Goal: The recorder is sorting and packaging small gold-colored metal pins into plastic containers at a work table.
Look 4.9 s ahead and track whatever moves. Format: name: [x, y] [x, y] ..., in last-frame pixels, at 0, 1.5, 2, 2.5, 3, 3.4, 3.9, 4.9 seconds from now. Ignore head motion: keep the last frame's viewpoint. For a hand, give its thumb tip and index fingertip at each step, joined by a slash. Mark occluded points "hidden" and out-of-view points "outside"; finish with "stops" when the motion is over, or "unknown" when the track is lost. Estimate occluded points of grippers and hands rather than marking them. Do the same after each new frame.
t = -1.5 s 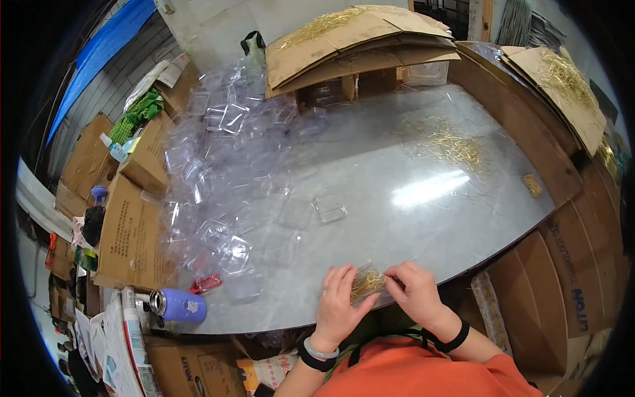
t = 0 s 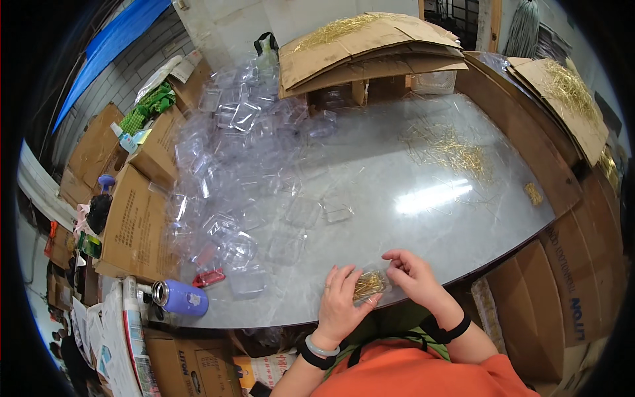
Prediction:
right hand: [387, 270]/[384, 262] [391, 281]/[395, 279] [376, 285]/[381, 275] [377, 295]/[384, 287] [386, 286]/[389, 278] [387, 282]/[392, 279] [383, 273]/[383, 268] [393, 286]/[396, 280]

